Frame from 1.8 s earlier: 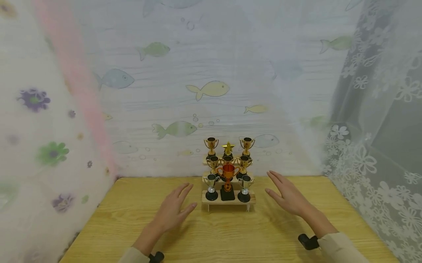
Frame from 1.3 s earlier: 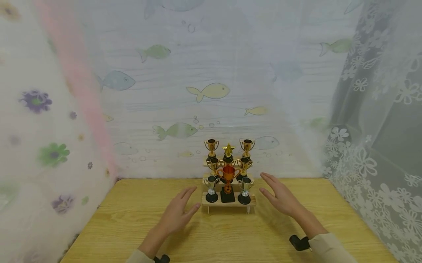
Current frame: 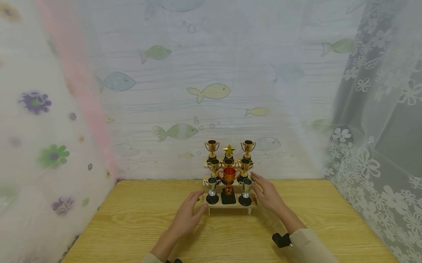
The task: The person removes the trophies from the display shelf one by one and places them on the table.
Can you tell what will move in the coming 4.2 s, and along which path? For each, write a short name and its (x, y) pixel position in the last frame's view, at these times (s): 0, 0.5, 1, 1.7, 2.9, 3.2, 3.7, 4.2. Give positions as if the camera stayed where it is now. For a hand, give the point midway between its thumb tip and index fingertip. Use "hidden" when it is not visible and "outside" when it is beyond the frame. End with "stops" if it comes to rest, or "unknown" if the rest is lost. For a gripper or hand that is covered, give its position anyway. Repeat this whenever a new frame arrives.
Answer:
small silver trophy cup: (212, 190) (212, 190) (212, 189) (212, 190) (208, 191) (205, 191) (202, 192) (199, 193)
left hand: (205, 196) (209, 195) (213, 194) (213, 195) (209, 197) (207, 198) (203, 199) (200, 199)

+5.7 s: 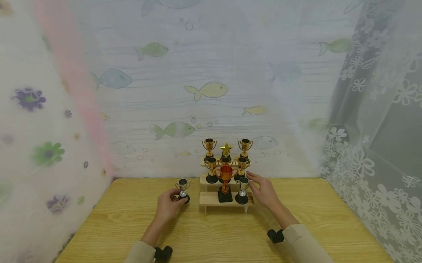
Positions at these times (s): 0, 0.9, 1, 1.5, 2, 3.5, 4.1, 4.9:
left hand: (184, 196) (182, 194) (183, 193) (183, 194) (183, 195) (205, 199) (218, 194) (225, 191)

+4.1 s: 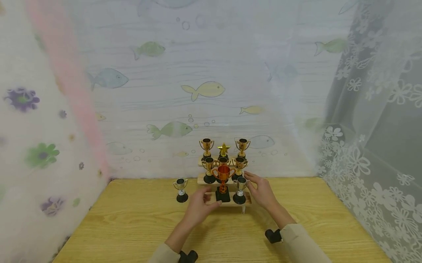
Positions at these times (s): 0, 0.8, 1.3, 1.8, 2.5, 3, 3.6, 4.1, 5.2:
red-bronze trophy with square base: (223, 183) (223, 183) (223, 183) (222, 182) (219, 184) (213, 186) (205, 187) (197, 188) (169, 190)
left hand: (215, 194) (223, 191) (224, 191) (223, 191) (221, 192) (215, 194) (206, 196) (199, 198) (173, 200)

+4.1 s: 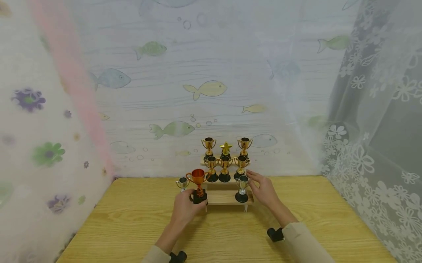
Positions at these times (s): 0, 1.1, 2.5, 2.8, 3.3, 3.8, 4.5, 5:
red-bronze trophy with square base: (199, 186) (172, 189) (167, 189) stops
left hand: (201, 197) (175, 198) (167, 198) (167, 199) (170, 200) (187, 199) (211, 200) (223, 198)

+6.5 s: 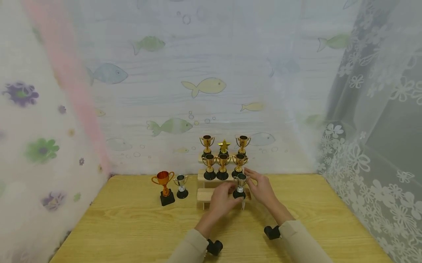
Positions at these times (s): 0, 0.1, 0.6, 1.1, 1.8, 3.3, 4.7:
small silver trophy cup: (240, 186) (240, 186) (240, 186) (238, 186) (231, 187) (202, 189) (183, 194)
left hand: (239, 191) (239, 191) (240, 191) (239, 191) (232, 194) (204, 195) (185, 200)

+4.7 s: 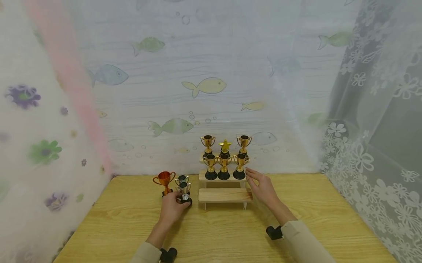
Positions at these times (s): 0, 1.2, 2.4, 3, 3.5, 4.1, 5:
left hand: (186, 200) (184, 203) (185, 191) (197, 183) (206, 177) (210, 171) (211, 172)

